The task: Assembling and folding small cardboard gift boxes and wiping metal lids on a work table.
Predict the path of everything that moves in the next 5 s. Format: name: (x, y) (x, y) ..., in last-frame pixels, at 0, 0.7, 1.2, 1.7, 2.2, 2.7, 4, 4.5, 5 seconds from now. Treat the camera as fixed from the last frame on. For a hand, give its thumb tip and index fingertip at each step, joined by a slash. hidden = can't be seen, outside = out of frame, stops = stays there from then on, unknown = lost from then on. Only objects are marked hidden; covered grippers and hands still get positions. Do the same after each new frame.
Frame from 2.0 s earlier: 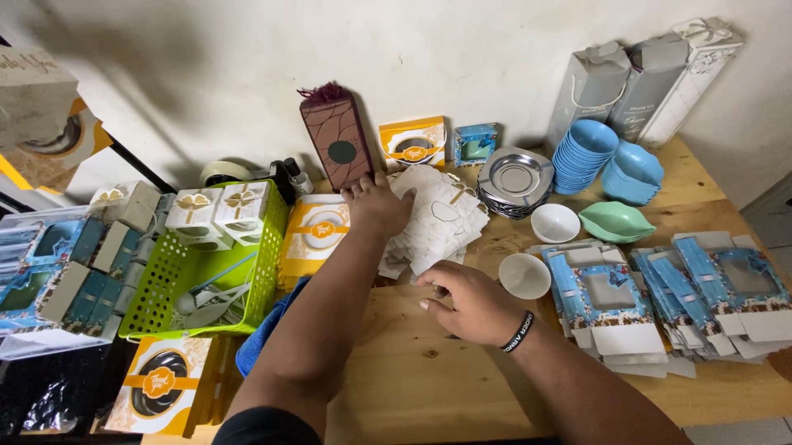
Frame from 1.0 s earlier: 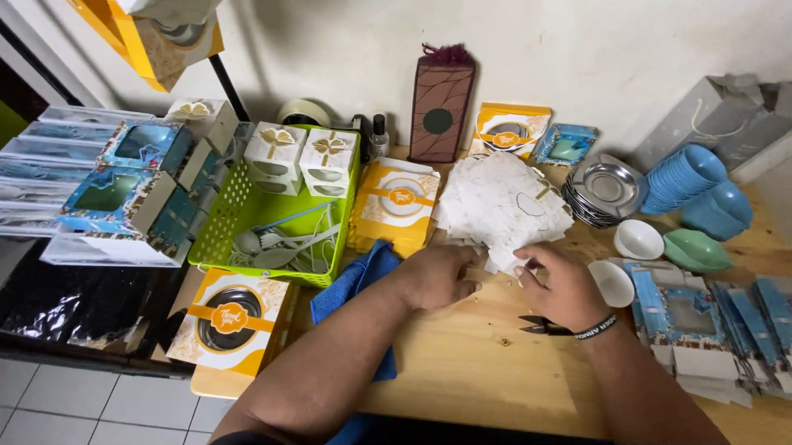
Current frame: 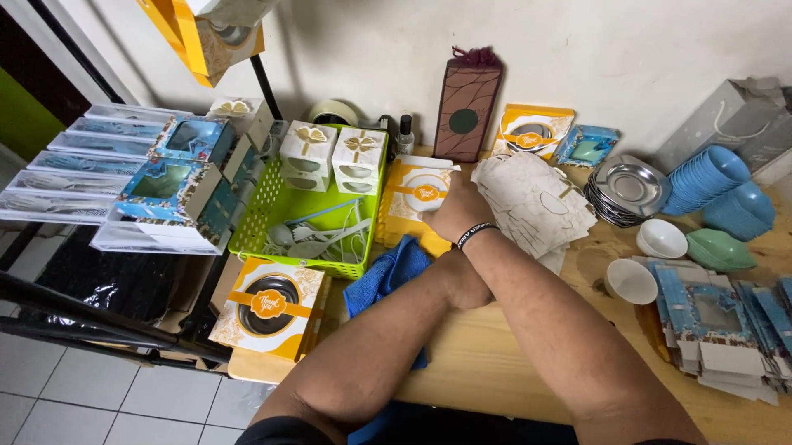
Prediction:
orange and white cardboard gift box: (421, 195) (526, 173) (528, 211) (525, 224) (520, 223) (524, 231) (524, 267) (518, 273) (509, 290)
left hand: (499, 288)/(488, 276) (502, 264)/(510, 246) (507, 233)/(491, 183) (515, 235)/(501, 189) (498, 222)/(513, 198) (500, 227)/(494, 189) (487, 228)/(494, 218) (491, 230)/(501, 223) (504, 249)/(511, 211)
right hand: (422, 212)/(452, 178) (555, 190)/(549, 180) (563, 227)/(558, 209) (572, 224)/(575, 197) (563, 230)/(549, 216) (566, 239)/(587, 197) (571, 241)/(567, 231) (565, 242)/(561, 240) (551, 244)/(551, 234)

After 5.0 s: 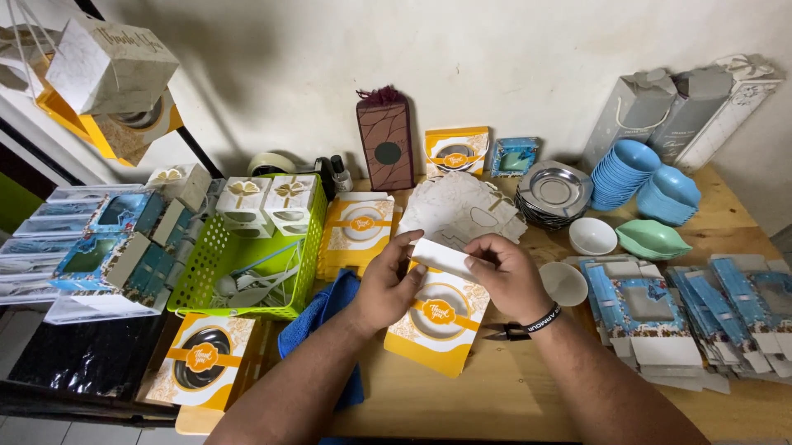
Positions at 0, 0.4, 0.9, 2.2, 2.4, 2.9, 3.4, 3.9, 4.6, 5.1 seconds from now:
orange and white cardboard gift box: (438, 309) (436, 317) (433, 316) (442, 275) (442, 269) (443, 279) (451, 299) (455, 286) (451, 275) (455, 269)
left hand: (418, 271)/(420, 234) (422, 266)/(427, 251) (430, 267)/(426, 239) (463, 312)/(436, 233) (466, 307)/(420, 227) (455, 287)/(406, 224) (412, 255)/(423, 235) (416, 258)/(423, 232) (402, 255)/(402, 225) (458, 284)/(411, 224)
right hand: (468, 259)/(467, 250) (461, 273)/(460, 272) (459, 274)/(455, 272) (464, 268)/(472, 260) (462, 272)/(464, 247) (462, 272)/(462, 240) (469, 265)/(471, 236) (482, 250)/(492, 222) (489, 253)/(485, 234) (494, 267)/(515, 217)

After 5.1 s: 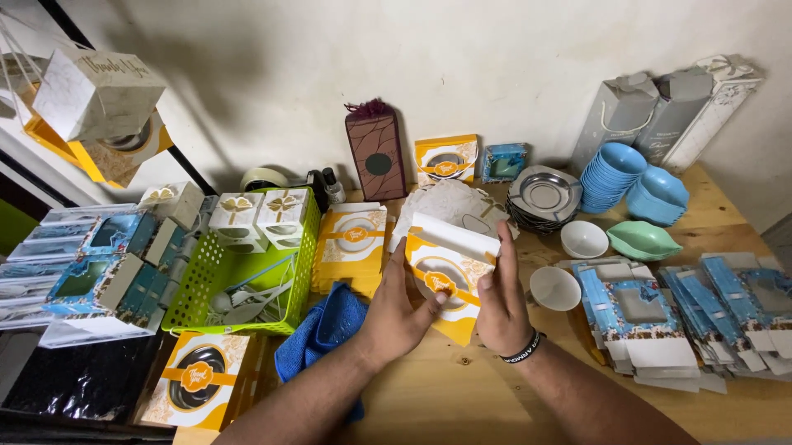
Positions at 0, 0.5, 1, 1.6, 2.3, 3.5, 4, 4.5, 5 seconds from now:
orange and white cardboard gift box: (447, 277) (436, 269) (436, 270) (434, 278) (450, 293) (451, 297) (423, 271) (423, 271) (424, 280)
left hand: (450, 292)/(403, 234) (466, 322)/(394, 242) (449, 313)/(409, 234) (449, 320)/(422, 241) (448, 338)/(454, 261) (461, 342)/(449, 260) (447, 314)/(406, 232) (446, 311)/(405, 233) (452, 305)/(401, 235)
right hand: (485, 275)/(505, 224) (470, 295)/(461, 248) (489, 273)/(462, 255) (464, 276)/(449, 254) (467, 269)/(453, 246) (463, 269)/(452, 245) (459, 280)/(442, 256) (458, 271)/(455, 259) (453, 273)/(453, 252)

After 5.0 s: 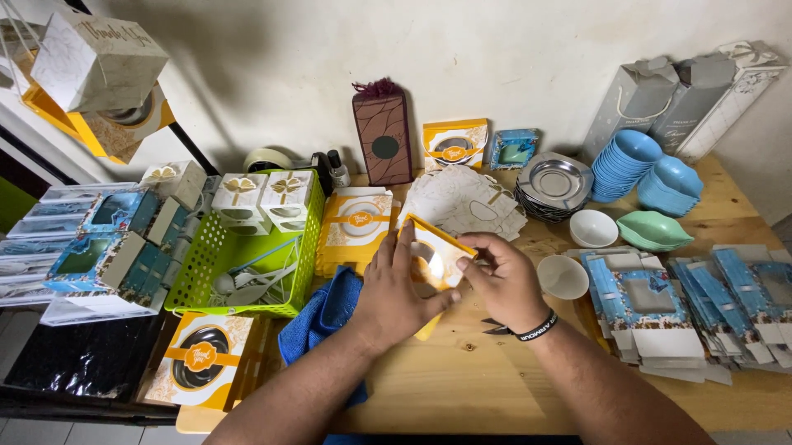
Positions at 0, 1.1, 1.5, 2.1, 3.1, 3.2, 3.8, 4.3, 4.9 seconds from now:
orange and white cardboard gift box: (431, 268) (442, 293) (437, 280) (437, 252) (439, 289) (443, 293) (454, 303) stops
left hand: (459, 294)/(407, 223) (416, 258)/(421, 227) (403, 249)/(410, 228) (405, 250)/(395, 212) (402, 245)/(408, 247) (407, 250)/(412, 258) (399, 251)/(420, 256) (406, 261)/(402, 282) (412, 264)/(416, 263)
right hand: (460, 262)/(460, 241) (474, 251)/(466, 237) (502, 257)/(482, 211) (463, 267)/(458, 226) (482, 254)/(479, 264) (485, 249)/(482, 265) (493, 246)/(486, 262) (482, 260)/(483, 273) (474, 273)/(483, 263)

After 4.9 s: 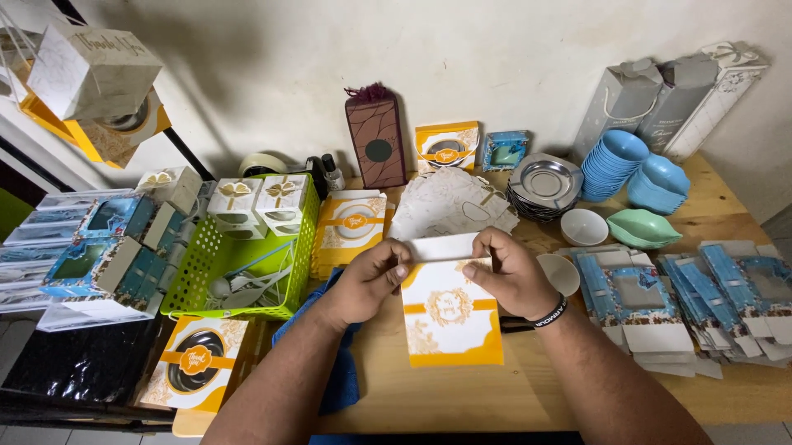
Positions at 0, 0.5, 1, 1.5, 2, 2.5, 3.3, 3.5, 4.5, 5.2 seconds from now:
orange and white cardboard gift box: (450, 302) (447, 293) (433, 292) (439, 293) (449, 269) (441, 260) (427, 253) (430, 250) (440, 262) (443, 261)
left hand: (405, 265)/(409, 264) (413, 260)/(414, 254) (405, 253)/(399, 250) (398, 260)/(394, 238) (401, 265)/(389, 220) (469, 312)/(410, 229) (449, 289)/(398, 219) (450, 290)/(406, 220) (458, 312)/(430, 232) (453, 306)/(435, 239)
right hand: (466, 272)/(474, 262) (467, 256)/(476, 254) (459, 264)/(462, 260) (464, 256)/(476, 269) (479, 248)/(486, 257) (469, 254)/(469, 262) (449, 276)/(437, 250) (463, 269)/(472, 235) (473, 254)/(473, 249) (472, 250)/(469, 233)

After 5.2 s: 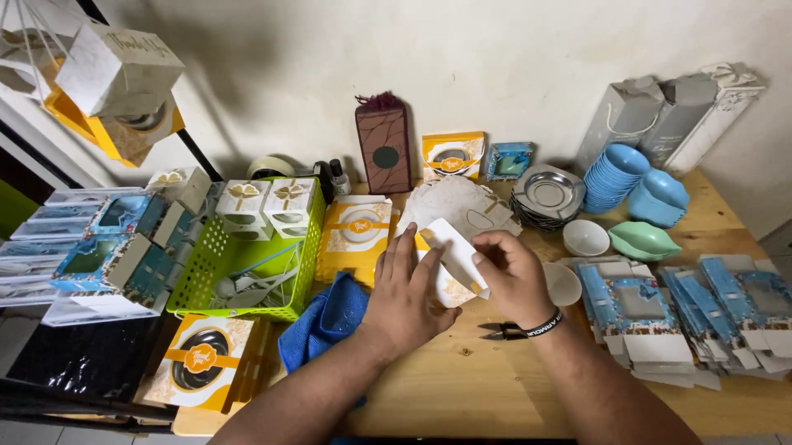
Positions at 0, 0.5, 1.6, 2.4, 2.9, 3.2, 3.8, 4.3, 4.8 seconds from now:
orange and white cardboard gift box: (448, 266) (442, 310) (440, 315) (440, 327) (443, 333) (441, 333) (445, 259) (445, 265) (446, 266)
left hand: (457, 311)/(442, 244) (408, 254)/(422, 245) (417, 262)/(424, 263) (417, 273)/(421, 268) (433, 281)/(432, 275) (429, 282)/(429, 269) (463, 311)/(415, 231) (458, 312)/(426, 232) (459, 315)/(427, 237)
right hand: (477, 256)/(474, 239) (470, 263)/(467, 256) (488, 252)/(473, 237) (469, 276)/(461, 268) (463, 276)/(457, 274) (462, 279)/(458, 268) (477, 260)/(476, 251) (470, 263)/(471, 257) (474, 266)/(469, 241)

